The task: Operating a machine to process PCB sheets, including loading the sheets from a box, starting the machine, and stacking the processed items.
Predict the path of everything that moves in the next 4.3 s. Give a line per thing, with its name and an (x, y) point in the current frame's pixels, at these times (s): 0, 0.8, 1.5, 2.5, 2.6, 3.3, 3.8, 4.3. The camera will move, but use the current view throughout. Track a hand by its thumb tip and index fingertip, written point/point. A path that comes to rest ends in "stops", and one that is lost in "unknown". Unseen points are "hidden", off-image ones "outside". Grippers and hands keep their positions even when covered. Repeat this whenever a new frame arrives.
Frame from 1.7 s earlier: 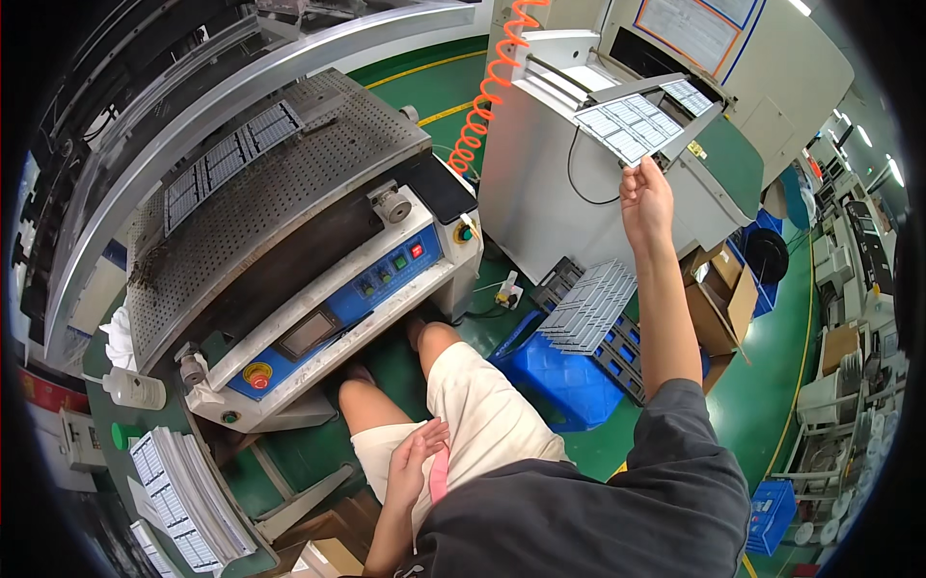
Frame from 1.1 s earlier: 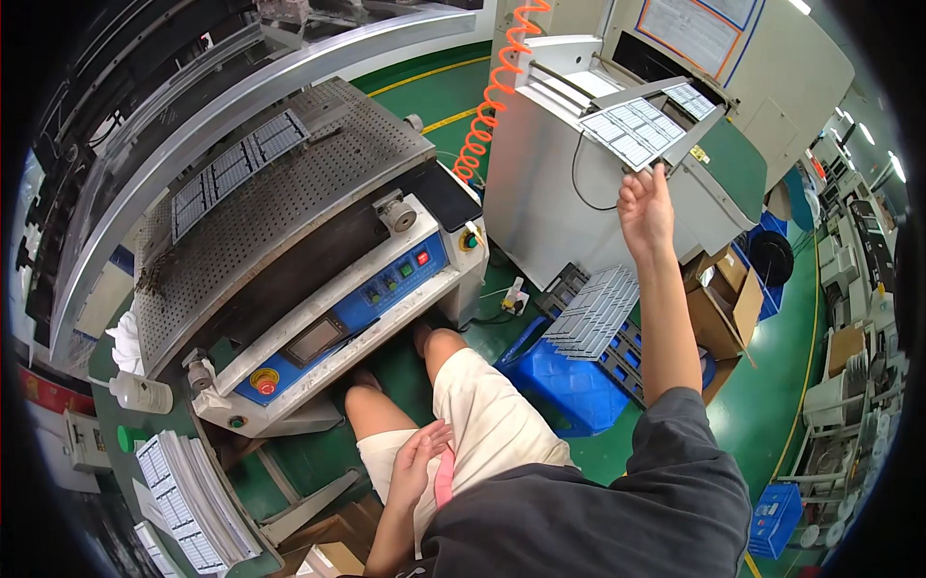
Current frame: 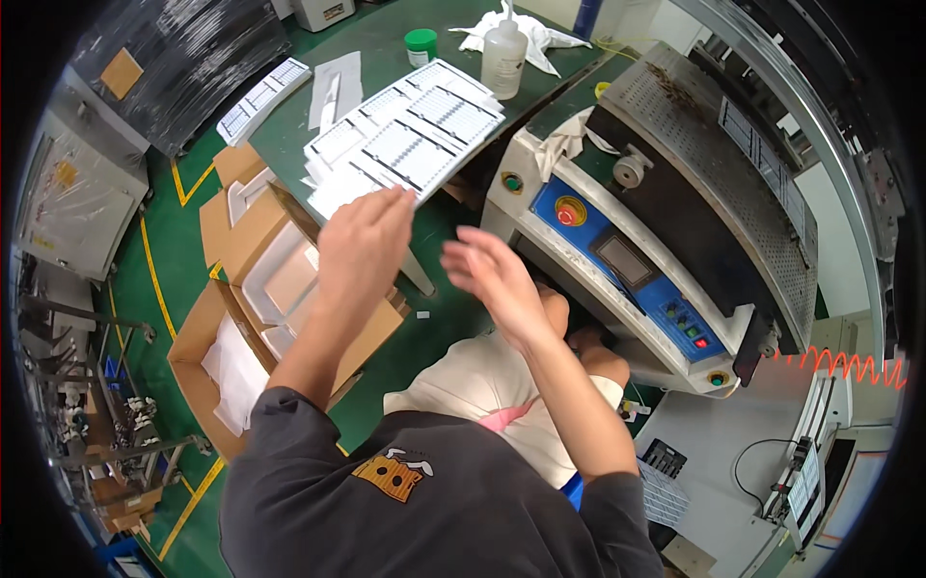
white PCB sheet with black grid: (767, 173) (767, 173) (767, 173) (767, 173) (767, 173) (779, 184) (752, 233) (752, 233)
white PCB sheet with black grid: (412, 144) (512, 273) (559, 334) (560, 305) (560, 314) (576, 385) (691, 301) (780, 171)
thin translucent separator paper: hidden (429, 197) (248, 364) stops
left hand: (402, 216)/(404, 195) (371, 230)/(383, 226) (190, 305)/(182, 305) (485, 303)/(503, 300) (486, 309)/(502, 307) (500, 359)/(511, 361) (592, 249)/(604, 254) (734, 118)/(714, 112)
right hand: (473, 250)/(460, 237) (530, 297)/(532, 257) (603, 332)/(589, 310) (745, 275)/(760, 239) (756, 246)/(776, 210) (775, 224)/(801, 180) (815, 271)/(817, 232) (809, 228)/(815, 229)

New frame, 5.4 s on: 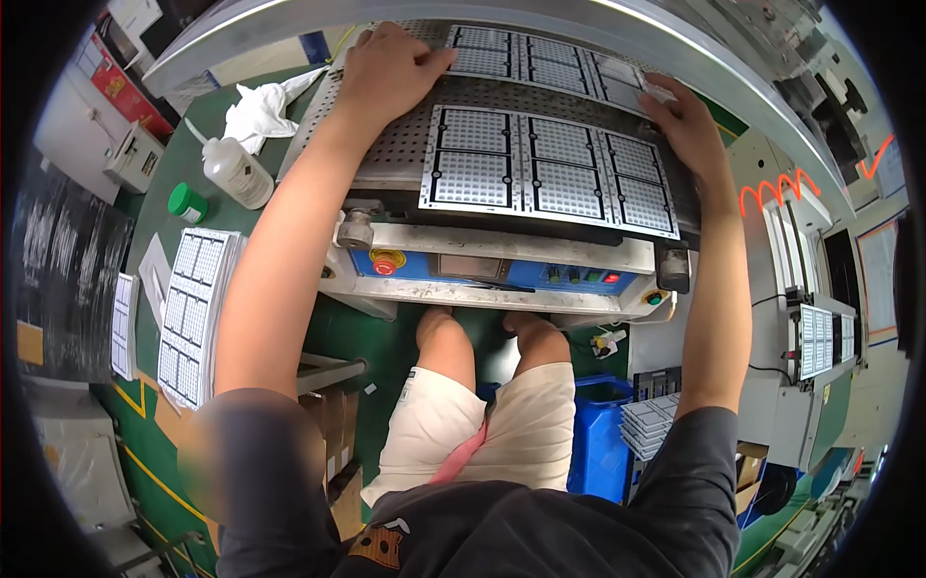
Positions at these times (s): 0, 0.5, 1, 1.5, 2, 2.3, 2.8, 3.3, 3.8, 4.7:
white PCB sheet with black grid: (561, 169) (561, 169) (561, 169) (561, 169) (564, 207) (538, 348) (546, 422) (555, 414) (553, 428) (638, 445)
left hand: (451, 59)/(423, 62) (447, 53)/(418, 58) (398, 381)/(403, 380) (464, 445)/(468, 444) (463, 438)/(467, 436) (431, 427)/(440, 422) (447, 466)/(479, 425) (460, 468)/(486, 421) (446, 483)/(470, 434) (509, 465)/(524, 451)
right hand: (645, 99)/(649, 81) (640, 94)/(649, 79) (625, 320)/(635, 301) (625, 287)/(636, 280) (596, 228)/(571, 229) (601, 380)/(577, 387) (609, 425)/(579, 412) (615, 421)/(590, 392) (619, 448)/(592, 415) (652, 470)/(639, 466)

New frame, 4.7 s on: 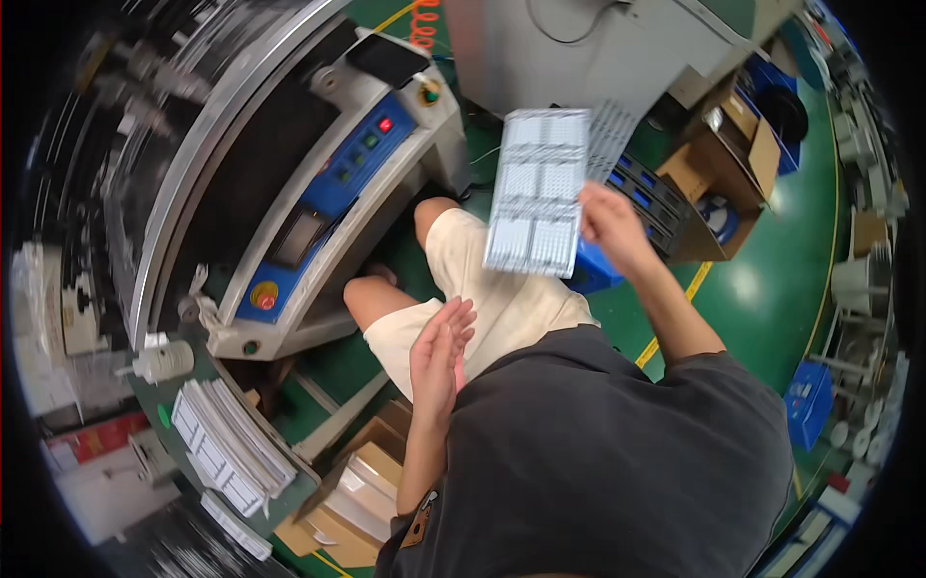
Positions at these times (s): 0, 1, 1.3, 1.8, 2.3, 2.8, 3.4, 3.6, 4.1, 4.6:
white PCB sheet with black grid: (540, 191) (603, 157) (614, 157) hidden hidden hidden hidden hidden hidden hidden
white PCB sheet with black grid: (214, 455) (214, 455) (214, 455) (214, 455) (227, 452) (240, 434) (281, 371) (307, 360) (336, 342) (311, 311)
thin translucent separator paper: hidden hidden hidden hidden hidden hidden (274, 476) (312, 545) (466, 544) (401, 574)
left hand: (446, 323)/(455, 300) (489, 321)/(496, 305) (458, 326)/(465, 311) (259, 419)/(246, 412) (268, 476)/(249, 474) (286, 486)/(265, 488) (279, 478)/(274, 468) (316, 556)/(315, 550) (470, 562)/(486, 567) (317, 491)/(308, 436)
right hand: (584, 194)/(570, 203) (610, 155)/(608, 173) (640, 157)/(633, 161) (424, 343)/(415, 342) (343, 391)/(334, 391) (250, 442)/(247, 436) (307, 396)/(282, 383) (328, 380)/(303, 365) (345, 355)/(324, 341) (331, 342)/(305, 307)

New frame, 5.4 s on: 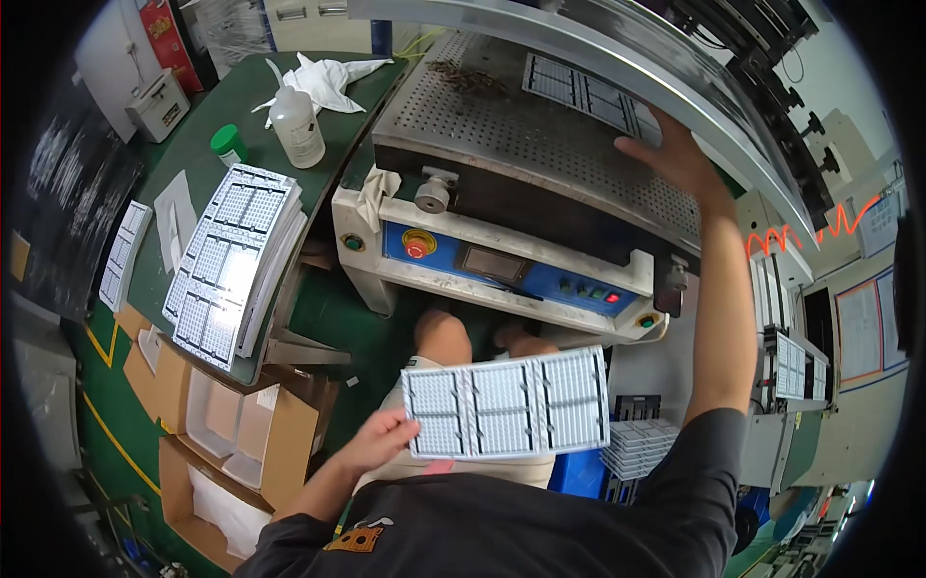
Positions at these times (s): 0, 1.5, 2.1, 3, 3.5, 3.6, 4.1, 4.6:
white PCB sheet with black grid: (603, 101) hidden (624, 194) (624, 194) (624, 194) (624, 194) (624, 194) hidden
white PCB sheet with black grid: (502, 406) (629, 172) (606, 101) (603, 107) (617, 108) (617, 108) hidden hidden
left hand: (411, 422)/(429, 413) (489, 183)/(485, 189) (527, 82)/(506, 80) (521, 78)/(496, 75) outside/(889, 321) unknown
right hand: (633, 141)/(646, 98) (706, 240)/(710, 207) (663, 143)/(673, 142) (670, 150)/(680, 136) (617, 320)/(637, 317) (620, 312)/(648, 318) (614, 335)/(611, 329) (555, 315)/(554, 295)

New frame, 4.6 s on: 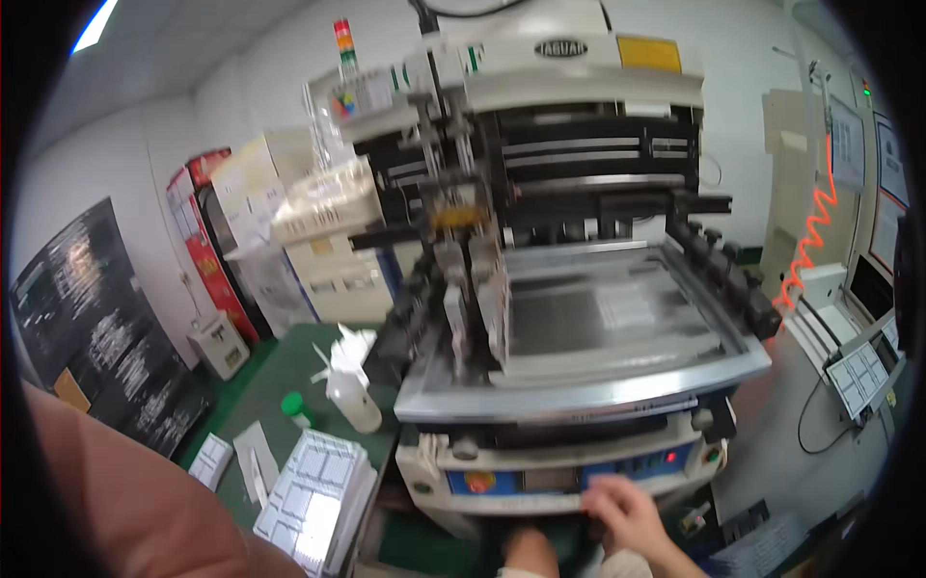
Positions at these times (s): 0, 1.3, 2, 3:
white PCB sheet with black grid: hidden (638, 545) (607, 556) outside
right hand: (598, 501)/(596, 486) (674, 569)/(657, 563) (658, 550)/(634, 547) outside

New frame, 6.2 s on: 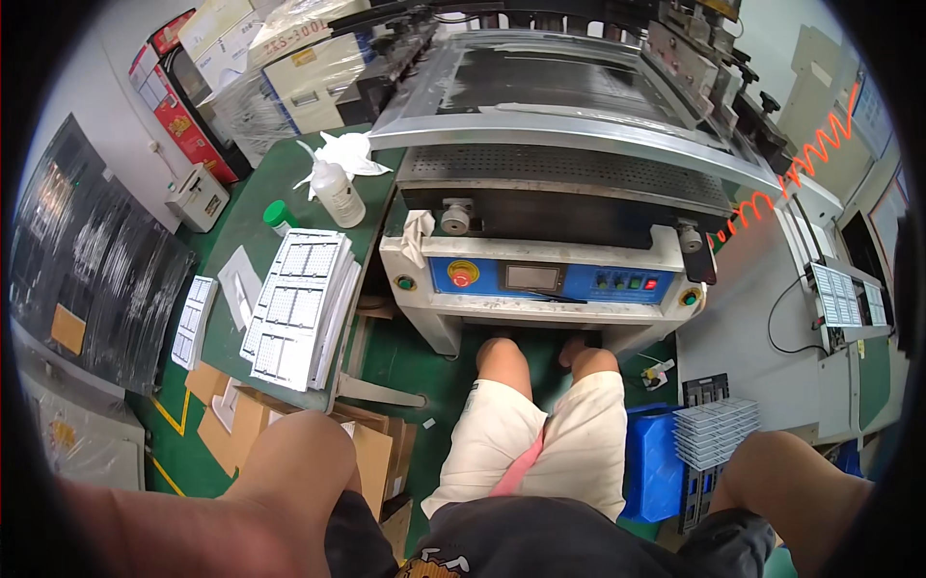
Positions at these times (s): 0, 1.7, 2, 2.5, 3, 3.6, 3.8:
white PCB sheet with black grid: (295, 308) (295, 308) (295, 308) (300, 314) (376, 339) (502, 367) (521, 379)
thin translucent separator paper: hidden hidden hidden hidden hidden (246, 445) (273, 527)

